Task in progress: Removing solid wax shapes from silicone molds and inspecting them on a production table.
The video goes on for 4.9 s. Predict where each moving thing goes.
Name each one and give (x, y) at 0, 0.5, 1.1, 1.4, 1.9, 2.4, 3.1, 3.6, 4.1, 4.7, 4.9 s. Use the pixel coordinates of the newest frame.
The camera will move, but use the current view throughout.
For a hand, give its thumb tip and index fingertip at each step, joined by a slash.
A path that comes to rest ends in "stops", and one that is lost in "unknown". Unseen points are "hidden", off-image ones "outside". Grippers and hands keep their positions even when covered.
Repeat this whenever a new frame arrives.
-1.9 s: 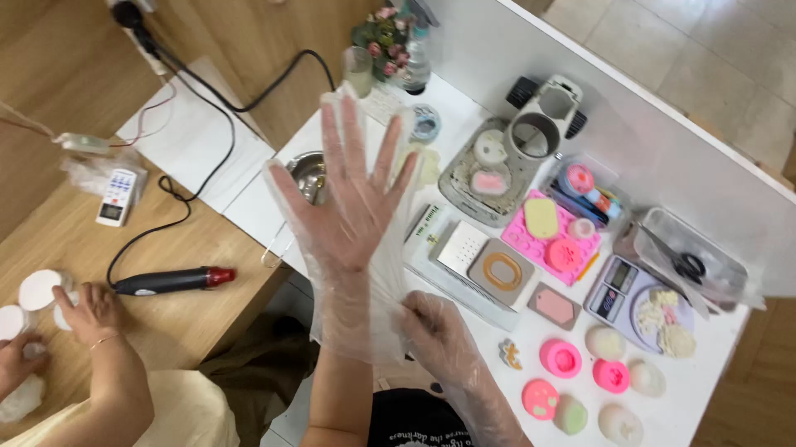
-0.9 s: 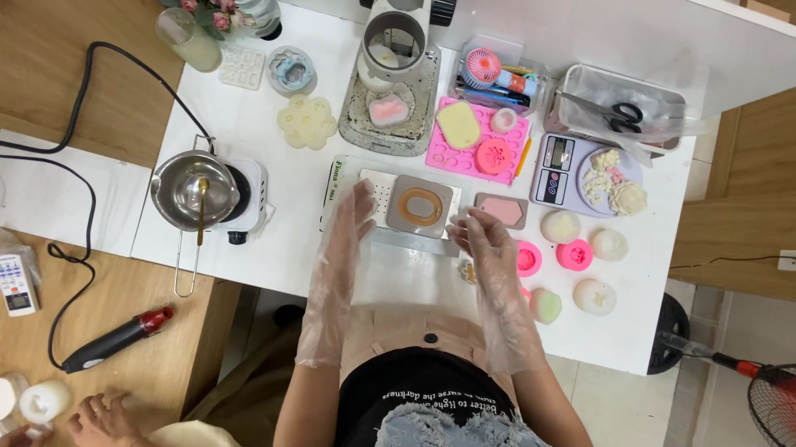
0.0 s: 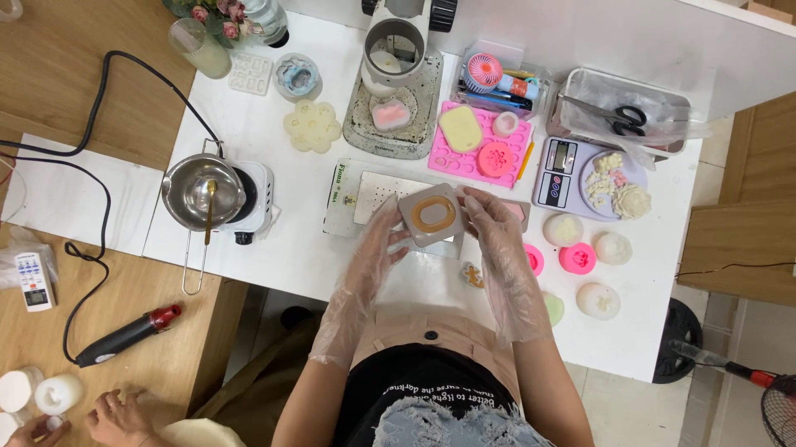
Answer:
grey square mold with orange oval ring: (433, 214) (458, 233) (447, 208) (446, 147) (428, 87) (415, 86) (417, 76) stops
small translucent mold with pink wax: (392, 115) (392, 115) (392, 115) (392, 115) (392, 115) (392, 115) (383, 108) (373, 112) (369, 106) stops
left hand: (386, 212)/(395, 203) (426, 217)/(444, 227) (416, 197)/(437, 203) (354, 173)/(366, 171) (300, 141)/(328, 154) (300, 137)/(330, 151) (299, 154)/(322, 159) (300, 155)/(322, 160) (338, 141)/(332, 112) (376, 134)/(380, 98) (379, 134)/(380, 95)
right hand: (470, 200)/(462, 191) (490, 204)/(478, 198) (465, 193)/(447, 190) (461, 125)/(444, 127) (434, 58)/(428, 54) (408, 54)/(418, 61) (380, 121)/(364, 108) (362, 122)/(376, 88) (370, 111)/(388, 82) (468, 188)/(506, 174) (505, 234)/(543, 233)

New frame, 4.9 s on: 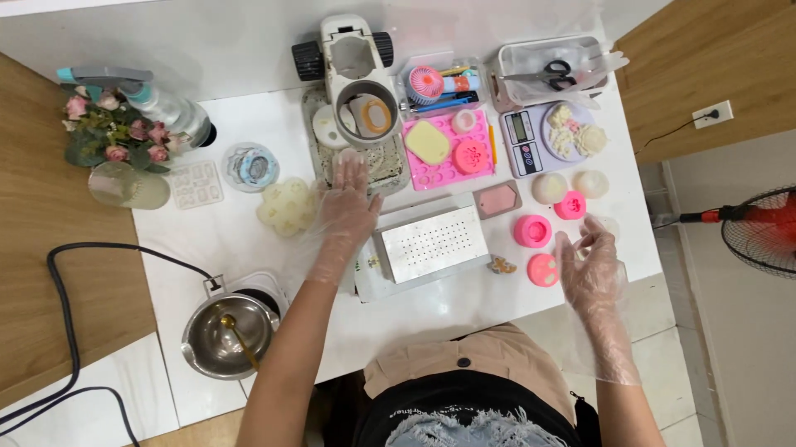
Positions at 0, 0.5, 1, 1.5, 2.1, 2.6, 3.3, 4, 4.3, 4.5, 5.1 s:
grey rectangular tag mold: (498, 199) (498, 199) (498, 199) (509, 208) (504, 216) (561, 200) (569, 215) (600, 231) (636, 239) (636, 232) (606, 207)
pink hexagonal wax tag: (498, 199) (498, 199) (498, 199) (509, 208) (504, 216) (562, 201) (573, 216) (601, 233) (636, 240) (633, 234) (607, 208)
left hand: (382, 196)/(365, 158) (389, 198)/(370, 160) (390, 192)/(352, 154) (476, 280)/(424, 257) (518, 272)/(470, 240) (593, 229)/(525, 202) (594, 218)/(585, 195) (605, 241)/(634, 186) (647, 244)/(671, 167) (654, 246)/(680, 180) (651, 212)/(659, 130)
right hand: (558, 240)/(590, 223) (580, 252)/(597, 244) (599, 233)/(615, 233) (537, 203)/(546, 197) (524, 200)/(532, 208) (620, 198)/(612, 207) (621, 244)/(618, 246) (664, 280)/(685, 253) (642, 309)/(677, 302) (643, 306)/(678, 277) outside/(722, 307)

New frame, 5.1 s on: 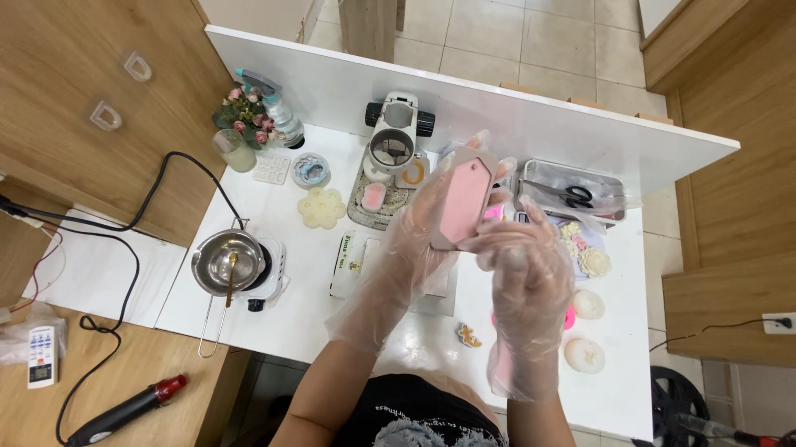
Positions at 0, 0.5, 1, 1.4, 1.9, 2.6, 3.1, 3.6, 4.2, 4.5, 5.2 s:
grey rectangular tag mold: (464, 200) (497, 178) (756, 161) outside outside (693, 167) (552, 232) (434, 240) (388, 238) (403, 238) (422, 259)
pink hexagonal wax tag: (464, 200) (497, 178) hidden hidden hidden (683, 176) (552, 229) (434, 240) (388, 237) (402, 236) (421, 256)
left hand: (436, 161)/(477, 138) (484, 142)/(513, 109) (774, 180)/(770, 103) outside outside (767, 137)/(730, 120) (537, 188)/(548, 184) (417, 203)/(423, 220) (370, 200)/(384, 200) (381, 200)/(397, 198) (404, 212)/(416, 207)
right hand: (511, 241)/(486, 256) (506, 261)/(493, 248) (715, 296)/(636, 258) (785, 333)/(719, 273) (680, 280)/(679, 264) (653, 276)/(649, 275) (611, 212)/(589, 207) (455, 204)/(439, 203) (408, 191)/(390, 194) (426, 193)/(404, 202) (439, 208)/(427, 226)

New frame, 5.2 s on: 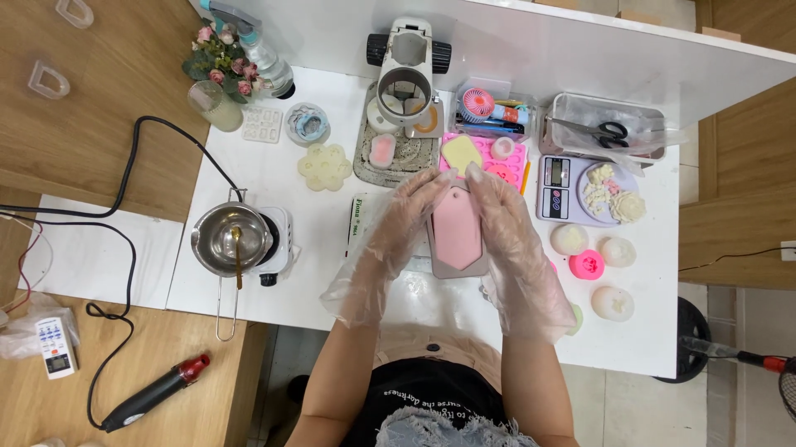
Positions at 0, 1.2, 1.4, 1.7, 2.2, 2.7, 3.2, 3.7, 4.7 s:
grey rectangular tag mold: (458, 231) (463, 193) (448, 189) (431, 198) (381, 204) (348, 212) (368, 212) (393, 210) (441, 193)
pink hexagonal wax tag: (456, 228) (463, 190) (449, 187) (436, 194) (389, 196) (359, 201) (377, 202) (402, 199) (442, 187)
left hand: (437, 180)/(447, 172) (420, 191)/(450, 190) (413, 187)/(440, 186) (394, 187)/(414, 179) (340, 195)/(349, 195) (270, 218)/(313, 200) (298, 210)/(336, 193) (330, 197)/(361, 193) (394, 170)/(423, 177)
right hand: (477, 174)/(461, 194) (511, 168)/(486, 173) (496, 176)/(474, 194) (471, 161)/(453, 181) (408, 162)/(390, 168) (381, 165)/(370, 174) (403, 164)/(390, 181) (433, 171)/(416, 181) (456, 189)/(470, 157)

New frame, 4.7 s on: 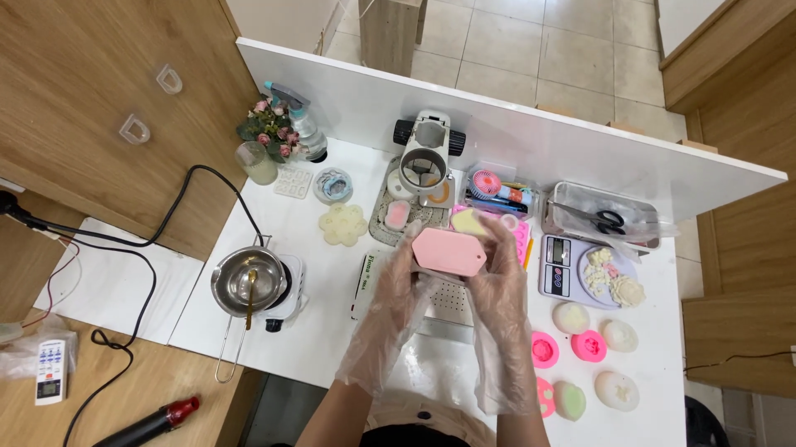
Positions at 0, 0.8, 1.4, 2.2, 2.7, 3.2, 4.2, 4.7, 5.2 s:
grey rectangular tag mold: (448, 257) (397, 277) (375, 260) (496, 349) (501, 303) stops
pink hexagonal wax tag: (449, 252) (483, 279) (445, 287) (446, 288) (446, 288) (457, 291) (507, 316) (510, 303) (508, 301)
left hand: (407, 232)/(432, 241) (367, 258)/(379, 276) (362, 264)/(368, 280) (484, 382)/(469, 379) (447, 321)/(439, 262) (457, 307)/(470, 270) (479, 282)/(485, 281) (404, 300)/(421, 304) (405, 300)/(421, 305)
right hand: (462, 254)/(476, 227) (497, 288)/(484, 284) (464, 317)/(451, 280) (505, 356)/(512, 348) (510, 306)/(515, 298) (528, 303)/(539, 294) (516, 330)/(516, 329) (517, 308)/(518, 312) (516, 307)/(516, 309)

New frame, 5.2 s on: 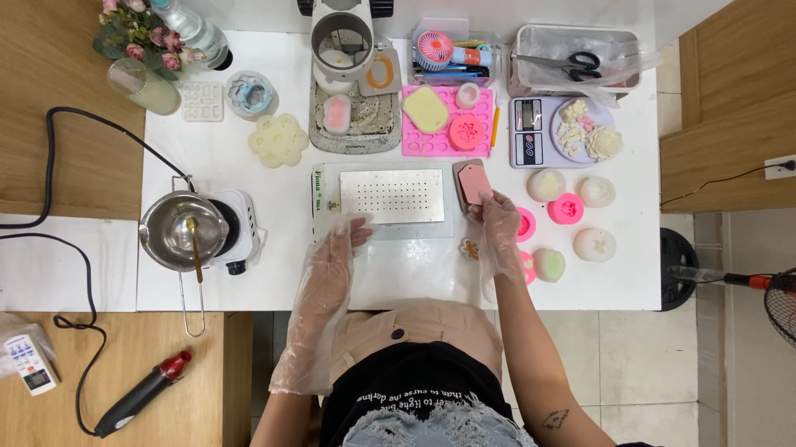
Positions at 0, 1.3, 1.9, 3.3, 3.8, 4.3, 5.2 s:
left hand: (342, 224)/(368, 221) (303, 204)/(332, 200) (248, 158)/(279, 156) (271, 98)/(270, 94) (280, 157)/(278, 141) (278, 171)/(270, 155) (274, 180)/(265, 162)
right hand: (483, 191)/(485, 192) (483, 201)/(502, 191) (464, 195)/(482, 190) (459, 187)/(479, 180) (419, 125)/(428, 77) (412, 139)/(419, 103) (409, 129)/(431, 82)

